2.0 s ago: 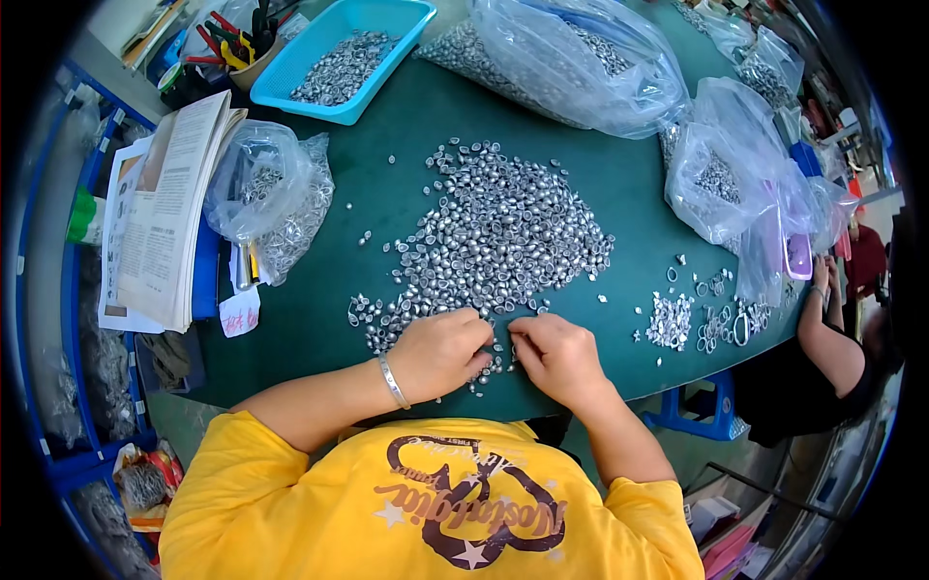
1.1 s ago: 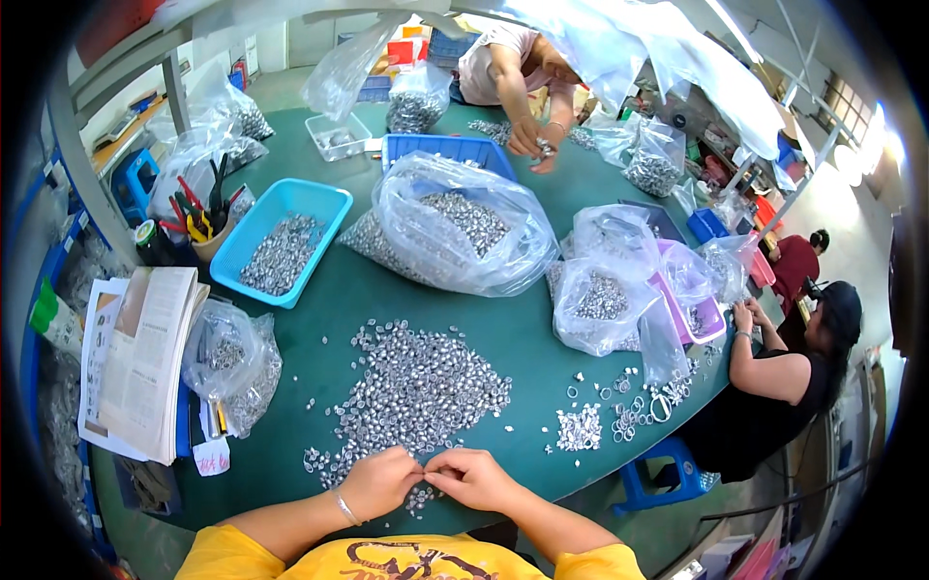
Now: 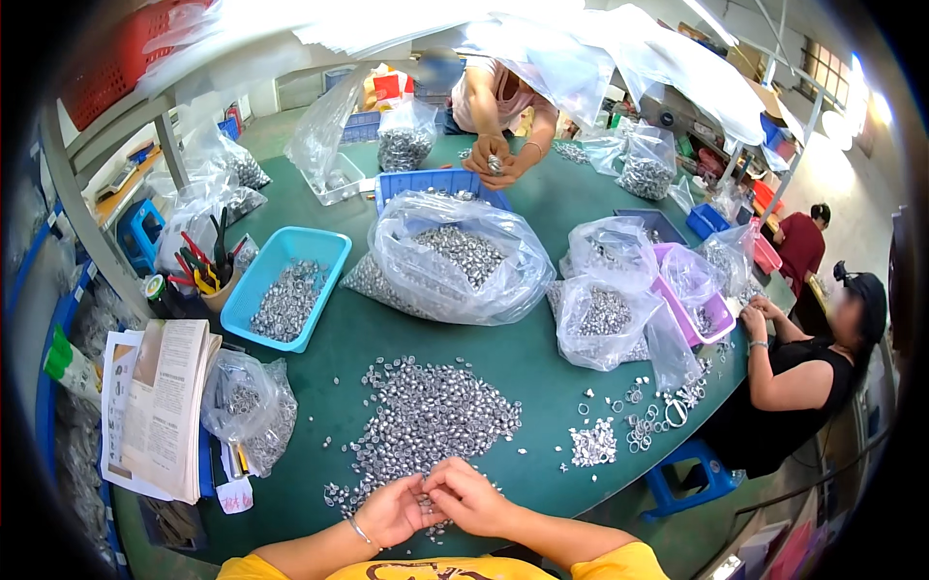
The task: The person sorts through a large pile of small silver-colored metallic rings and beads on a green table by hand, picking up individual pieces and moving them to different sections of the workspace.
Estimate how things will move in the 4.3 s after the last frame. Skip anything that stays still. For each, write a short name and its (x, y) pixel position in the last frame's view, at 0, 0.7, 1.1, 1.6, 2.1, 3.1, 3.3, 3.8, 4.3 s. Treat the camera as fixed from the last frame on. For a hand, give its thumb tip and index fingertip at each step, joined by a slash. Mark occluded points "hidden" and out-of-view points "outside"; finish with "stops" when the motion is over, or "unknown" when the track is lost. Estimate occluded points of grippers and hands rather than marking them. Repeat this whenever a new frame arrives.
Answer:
chunky silver metal piece: hidden hidden (500, 194) (538, 361) (557, 383) stops
curved silver metal piece: hidden hidden hidden hidden hidden (550, 223) (561, 246) (557, 398) (556, 398)
handful of silver beads: (427, 503) (391, 495) (394, 489) (394, 494) (397, 498) (396, 500) (399, 499) stops
left hand: (418, 477)/(442, 482) (398, 465)/(410, 476) (399, 464)/(409, 474) (396, 470)/(409, 481) (400, 471)/(412, 484) (403, 472)/(415, 484) (405, 473)/(416, 484) (410, 475)/(424, 486) (409, 475)/(423, 487)
right hand: (434, 493)/(429, 489) (512, 190)/(519, 183) (500, 202)/(505, 194) (543, 371)/(536, 363) (574, 384)/(571, 380) (552, 229)/(553, 222) (570, 254)/(564, 246) (574, 389)/(569, 385) (573, 403)/(569, 390)

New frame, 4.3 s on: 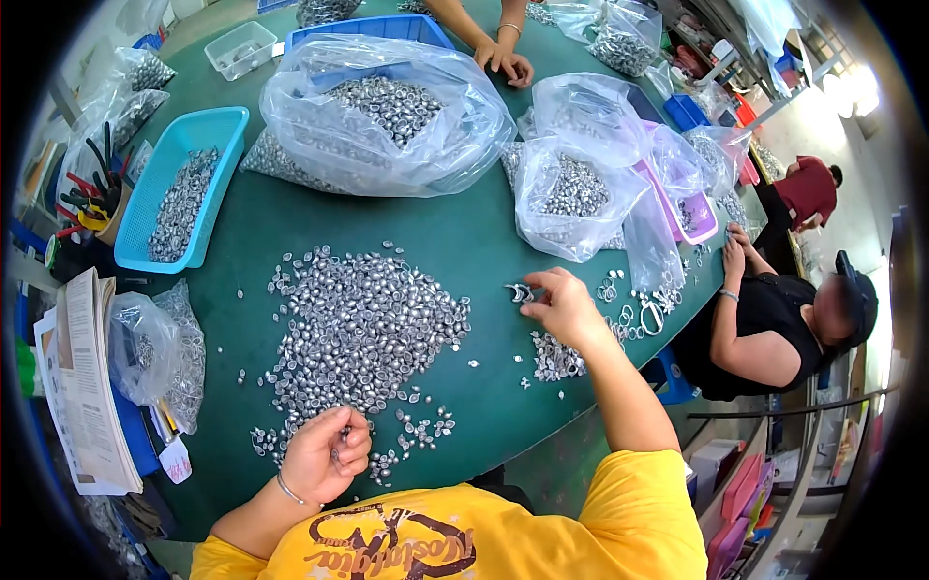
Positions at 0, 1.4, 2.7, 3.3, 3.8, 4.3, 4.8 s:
chunky silver metal piece: (527, 294) (540, 110) hidden hidden hidden hidden hidden
curved silver metal piece: (515, 291) (525, 118) hidden hidden hidden hidden hidden
handful of silver beads: (340, 441) hidden (336, 425) (350, 431) (338, 444) (325, 457) (324, 453)
left hand: (340, 410)/(358, 424) (326, 397)/(343, 411) (331, 420)/(339, 394) (331, 402)/(379, 403) (347, 427)/(371, 416) (321, 424)/(339, 418) (314, 419)/(327, 442)
right hand: (537, 298)/(532, 282) (519, 130)/(527, 119) (474, 131)/(481, 117) (375, 468)/(359, 454) (370, 466)/(360, 457) (446, 427)/(441, 422) (448, 390)/(448, 389)

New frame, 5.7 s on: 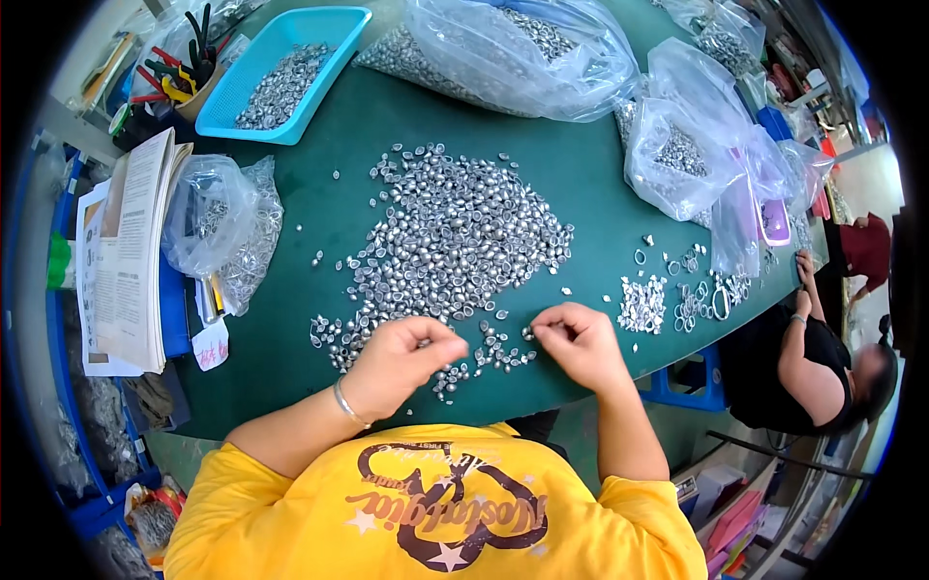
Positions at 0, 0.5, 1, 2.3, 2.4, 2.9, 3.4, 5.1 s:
left hand: (456, 343)/(454, 356) (500, 337)/(496, 338) (485, 334)/(486, 338) (496, 338)/(492, 339) (482, 329)/(485, 332) (438, 297)/(436, 314) (486, 359)/(484, 354) (477, 369)/(473, 362)
right hand: (541, 331)/(540, 327) (537, 329)/(540, 325) (552, 331)/(550, 328) (525, 354)/(523, 353) (539, 349)/(533, 352) (542, 342)/(540, 336) (522, 342)/(524, 340) (500, 376)/(501, 373)

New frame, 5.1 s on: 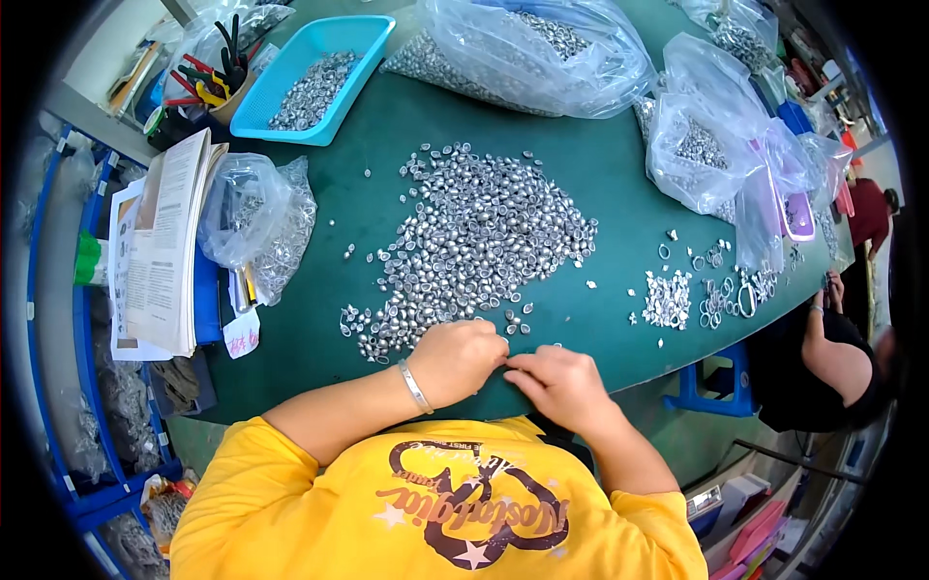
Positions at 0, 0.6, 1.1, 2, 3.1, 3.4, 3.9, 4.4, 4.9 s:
left hand: (502, 362)/(498, 354) (464, 332)/(467, 330) (480, 360)/(478, 360) (488, 355)/(485, 346) (459, 377)/(461, 368) (399, 345)/(406, 337) (410, 354)/(416, 353) (478, 326)/(490, 312) (414, 304)/(422, 298)
right hand: (524, 368)/(525, 366) (498, 360)/(495, 351) (540, 381)/(541, 371) (513, 366)/(513, 361) (498, 378)/(495, 373) (487, 377)/(484, 367) (472, 385)/(469, 373) (476, 296)/(447, 301) (744, 137)/(723, 173)

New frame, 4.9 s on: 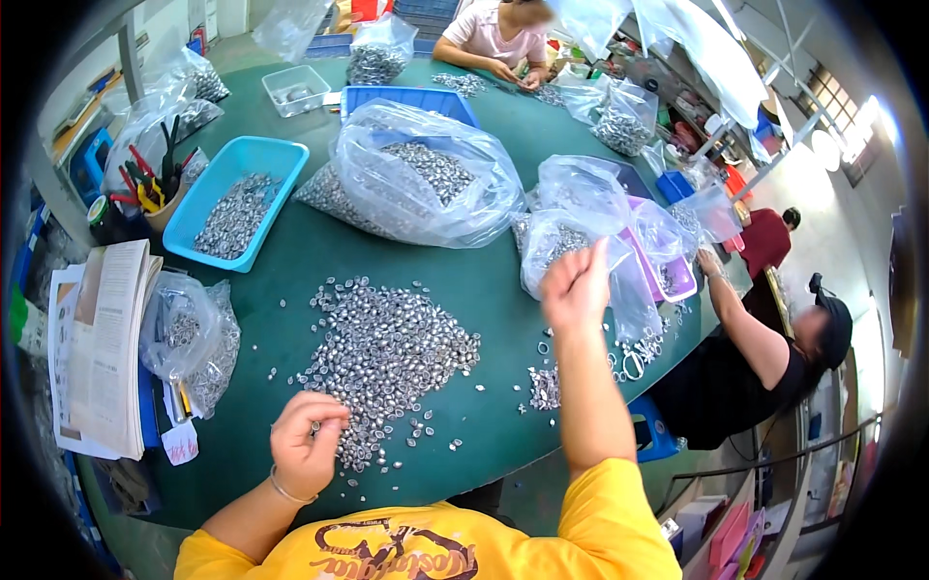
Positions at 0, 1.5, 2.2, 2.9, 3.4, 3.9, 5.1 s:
small silver bead: hidden hidden hidden (398, 416) (392, 426) (389, 441) hidden
left hand: (336, 419)/(342, 413) (356, 430)/(344, 370) (353, 423)/(347, 405) (385, 417)/(387, 408) (383, 429)/(385, 421) (383, 446)/(388, 435) (344, 427)/(359, 425)
right hand: (607, 240)/(588, 276) (367, 455)/(354, 394) (425, 353)/(430, 349) (406, 424)/(414, 391) (400, 428)/(410, 412) (401, 442)/(401, 433) (429, 424)/(426, 418)

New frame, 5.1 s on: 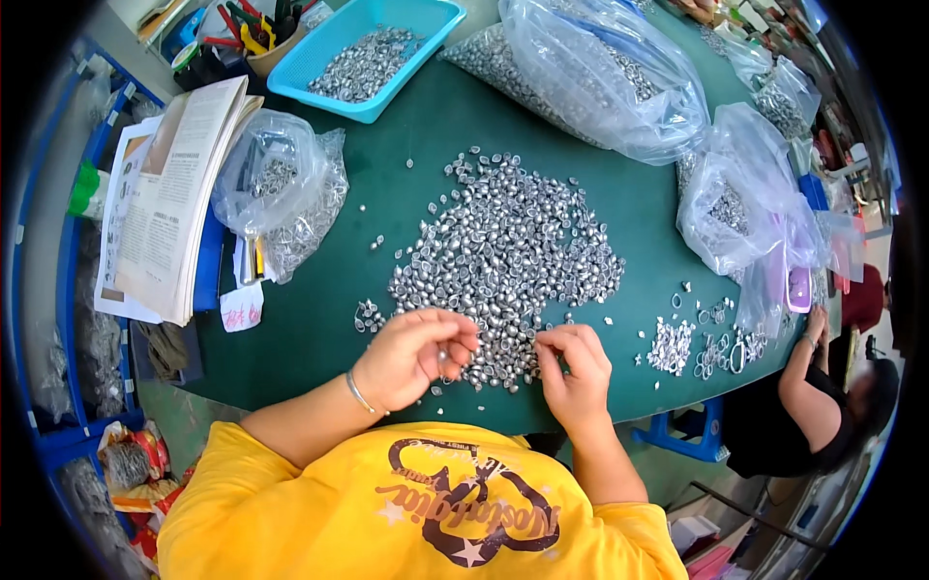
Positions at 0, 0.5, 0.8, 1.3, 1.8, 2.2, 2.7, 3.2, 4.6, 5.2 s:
left hand: (451, 326)/(470, 327) (475, 350)/(477, 339) (475, 359)/(479, 344) (492, 374)/(494, 361) (478, 361)/(479, 352) (466, 347)/(461, 345) (471, 361)/(466, 351) (467, 367)/(471, 357) (479, 336)/(492, 334) (484, 346)/(491, 339)
right hand: (545, 345)/(547, 339) (515, 353)/(513, 341) (512, 360)/(509, 348) (514, 374)/(535, 343) (523, 363)/(528, 359) (499, 365)/(499, 355) (520, 363)/(524, 356) (522, 365)/(527, 351) (530, 340)/(541, 326) (555, 343)/(554, 335)

